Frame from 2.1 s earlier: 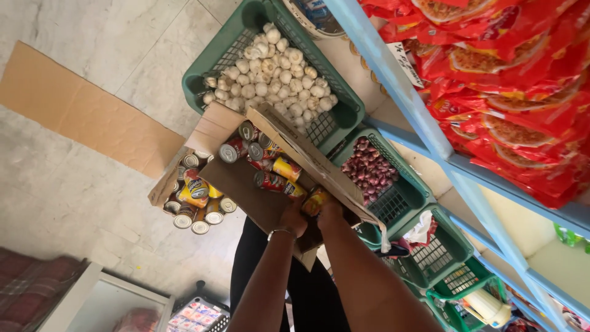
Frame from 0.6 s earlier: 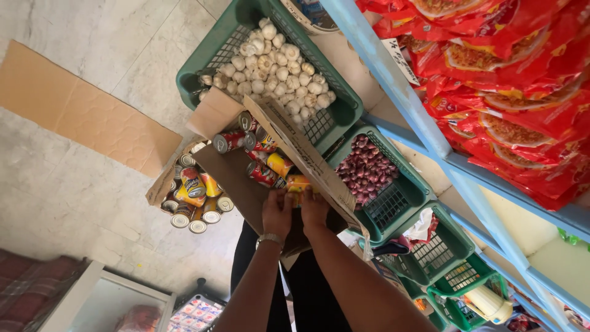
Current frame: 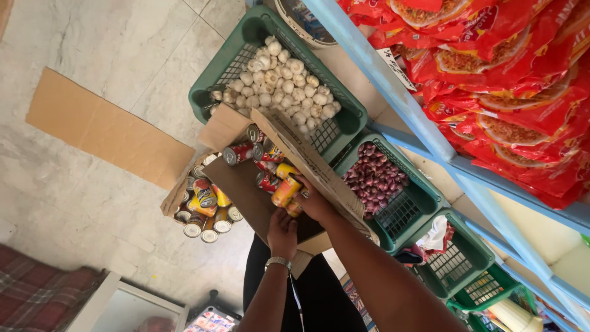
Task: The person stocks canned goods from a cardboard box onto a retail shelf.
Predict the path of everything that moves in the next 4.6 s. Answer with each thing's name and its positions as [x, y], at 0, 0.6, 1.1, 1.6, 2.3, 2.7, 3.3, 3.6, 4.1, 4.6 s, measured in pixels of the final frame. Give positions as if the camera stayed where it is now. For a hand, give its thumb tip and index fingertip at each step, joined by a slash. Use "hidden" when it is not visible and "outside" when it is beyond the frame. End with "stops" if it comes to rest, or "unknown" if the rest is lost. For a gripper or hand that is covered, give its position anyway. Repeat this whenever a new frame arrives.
open cardboard box: [281, 189] [284, 191] [329, 197] [343, 195] [352, 188] stops
yellow Argentina can: [286, 192] [279, 198] [334, 195] [348, 184] [357, 193] [359, 187] [370, 184] [371, 183] [385, 204] [382, 230]
yellow Argentina can: [294, 207] [293, 208] [349, 199] [365, 187] [368, 174] [368, 173] [375, 169] [377, 166] [390, 184] [388, 211]
yellow Argentina can: [287, 172] [287, 172] [287, 172] [287, 172] [287, 172] [346, 160] [330, 167] stops
left hand: [294, 222]/[283, 208] [252, 215]/[250, 215] [316, 251]/[318, 252] [353, 236]/[352, 248] [351, 192]/[353, 166] [360, 180]/[355, 165] [358, 180]/[363, 160] [363, 183]/[363, 161] [379, 218]/[376, 186] [375, 245]/[367, 211]
right hand: [293, 194]/[296, 176] [295, 202]/[291, 185] [350, 201]/[347, 179] [360, 204]/[369, 183] [367, 187]/[375, 175] [377, 184]/[376, 181] [380, 182]/[381, 173] [383, 182]/[386, 169] [395, 198]/[401, 180] [401, 230]/[404, 211]

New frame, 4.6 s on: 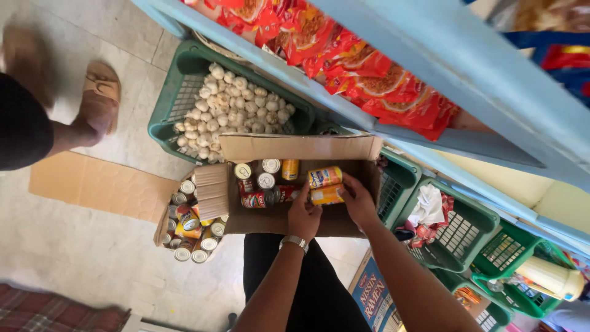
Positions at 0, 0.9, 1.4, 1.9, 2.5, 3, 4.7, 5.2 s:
yellow Argentina can: [327, 195] [302, 304] outside outside hidden hidden hidden outside
yellow Argentina can: [324, 177] [297, 264] [432, 299] outside hidden hidden hidden hidden
left hand: [320, 208]/[307, 181] outside/[268, 300] unknown
right hand: [339, 190]/[339, 174] [332, 308]/[332, 278] unknown

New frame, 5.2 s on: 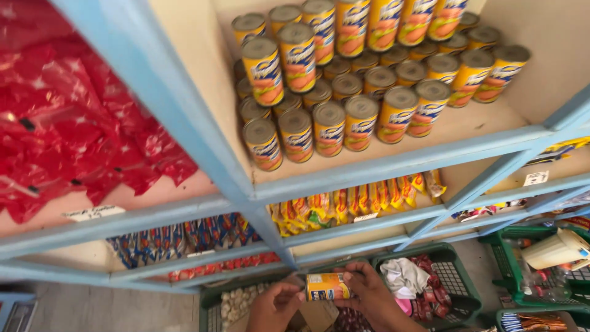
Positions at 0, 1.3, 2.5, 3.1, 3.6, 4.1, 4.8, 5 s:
yellow Argentina can: [328, 287] [287, 329] hidden hidden [409, 238] [445, 68] [365, 61] [367, 58]
left hand: [301, 296]/[298, 292] outside unknown
right hand: [348, 274]/[347, 270] [286, 327]/[289, 317] unknown

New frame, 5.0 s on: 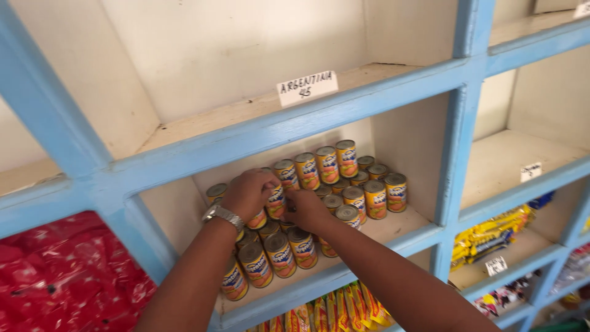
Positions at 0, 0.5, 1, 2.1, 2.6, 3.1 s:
left hand: [270, 190]/[276, 184] [263, 193]/[264, 185] [254, 199]/[247, 197] [250, 201]/[248, 194] [219, 202]/[218, 205] [227, 221]/[215, 203]

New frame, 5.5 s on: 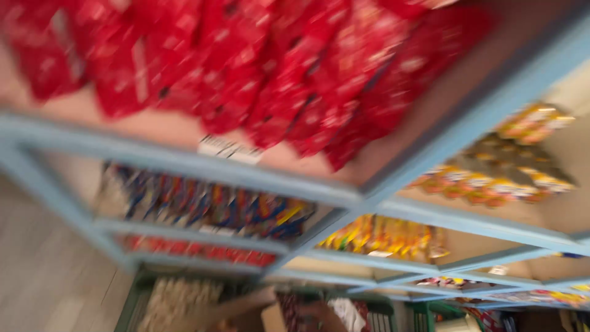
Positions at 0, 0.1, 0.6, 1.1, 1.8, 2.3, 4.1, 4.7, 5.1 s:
open cardboard box: [249, 314] [249, 314] [204, 322] [221, 327] [229, 331] stops
yellow Argentina can: hidden [222, 325] [222, 325] [222, 325] [224, 324] [225, 324] outside [384, 286] outside
left hand: [239, 324]/[245, 312] outside/[227, 324] outside outside [224, 320]/[218, 308] outside/[210, 317] outside [392, 304]/[393, 297] outside
right hand: [305, 326]/[302, 310] [304, 327]/[301, 312] outside/[254, 330] outside/[247, 321] [236, 321]/[233, 321] [242, 318]/[240, 318] unknown

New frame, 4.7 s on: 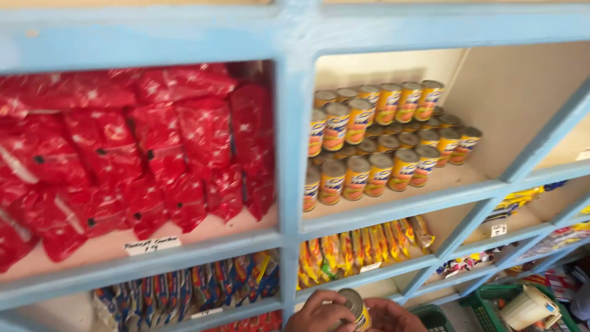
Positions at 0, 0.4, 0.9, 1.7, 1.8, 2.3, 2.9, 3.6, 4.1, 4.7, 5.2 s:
yellow Argentina can: [353, 310] [455, 185] [430, 102] [408, 117] [407, 116] [405, 115] [440, 95] hidden hidden hidden hidden
left hand: [350, 327]/[348, 320] [465, 195]/[462, 187] [435, 101]/[436, 94] [416, 106]/[414, 103] [417, 106]/[415, 102] [410, 101]/[410, 103] [452, 133]/[458, 120] outside outside outside outside
right hand: [383, 322]/[372, 296] [439, 212]/[435, 189] [410, 128]/[416, 115] [400, 135]/[402, 117] [400, 135]/[399, 119] [397, 131]/[398, 118] [444, 142]/[444, 118] outside outside outside outside

